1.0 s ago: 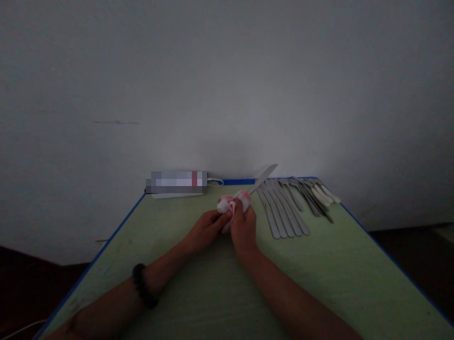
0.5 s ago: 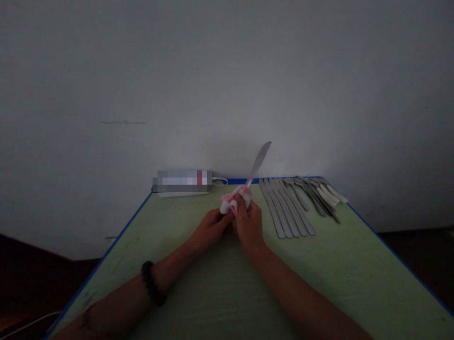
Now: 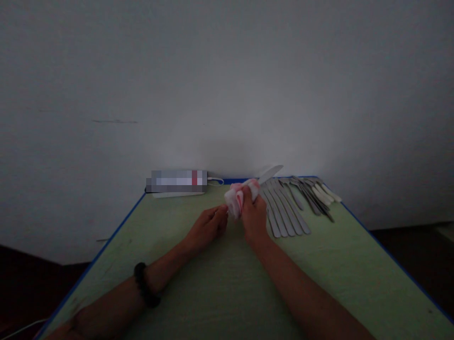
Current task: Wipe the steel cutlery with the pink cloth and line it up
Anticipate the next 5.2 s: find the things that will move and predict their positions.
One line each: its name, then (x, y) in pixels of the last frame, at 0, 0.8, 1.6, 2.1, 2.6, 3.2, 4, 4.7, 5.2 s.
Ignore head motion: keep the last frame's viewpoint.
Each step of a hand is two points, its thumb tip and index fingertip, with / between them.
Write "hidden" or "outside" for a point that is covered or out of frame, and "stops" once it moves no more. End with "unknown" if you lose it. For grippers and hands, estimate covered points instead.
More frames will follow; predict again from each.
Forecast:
steel table knife: (251, 189) (249, 193) (250, 197) (255, 201) (246, 214) (241, 220) (242, 212) (248, 207) (243, 209)
pink and white cloth: (241, 195) (239, 198) (253, 191) (269, 187) (259, 194) (251, 196) (250, 196) (253, 196) (255, 196)
left hand: (228, 206)/(222, 223) (234, 214)/(235, 223) (234, 215)/(233, 230) (237, 220)/(233, 237) (208, 205)/(202, 199) (200, 203)/(193, 187) (233, 221)/(239, 225) (235, 225)/(235, 234) (233, 219)/(234, 227)
right hand: (246, 187)/(238, 198) (245, 189)/(236, 200) (262, 180)/(252, 200) (273, 177)/(263, 195) (263, 184)/(248, 199) (256, 187)/(247, 205) (259, 186)/(246, 203) unknown

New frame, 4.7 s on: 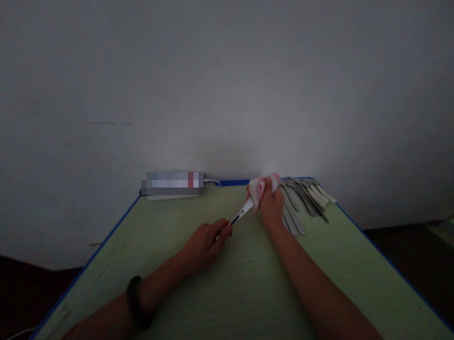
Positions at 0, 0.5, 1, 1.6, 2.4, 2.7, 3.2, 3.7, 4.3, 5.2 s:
steel table knife: (244, 210) (240, 211) (241, 212) (251, 209) (243, 201) (244, 198) (250, 209) (246, 206) (240, 214) (233, 213)
pink and white cloth: (249, 198) (251, 198) (257, 196) (271, 190) (234, 207) (231, 209) (262, 190) (252, 192) (246, 193) (233, 206)
left hand: (231, 228)/(232, 237) (229, 222)/(230, 229) (231, 224)/(229, 232) (231, 229)/(234, 232) (223, 228)/(226, 224) (225, 220)/(226, 230) (233, 232)/(225, 247) (234, 228)/(229, 241) (242, 236)/(233, 245) (236, 228)/(233, 241)

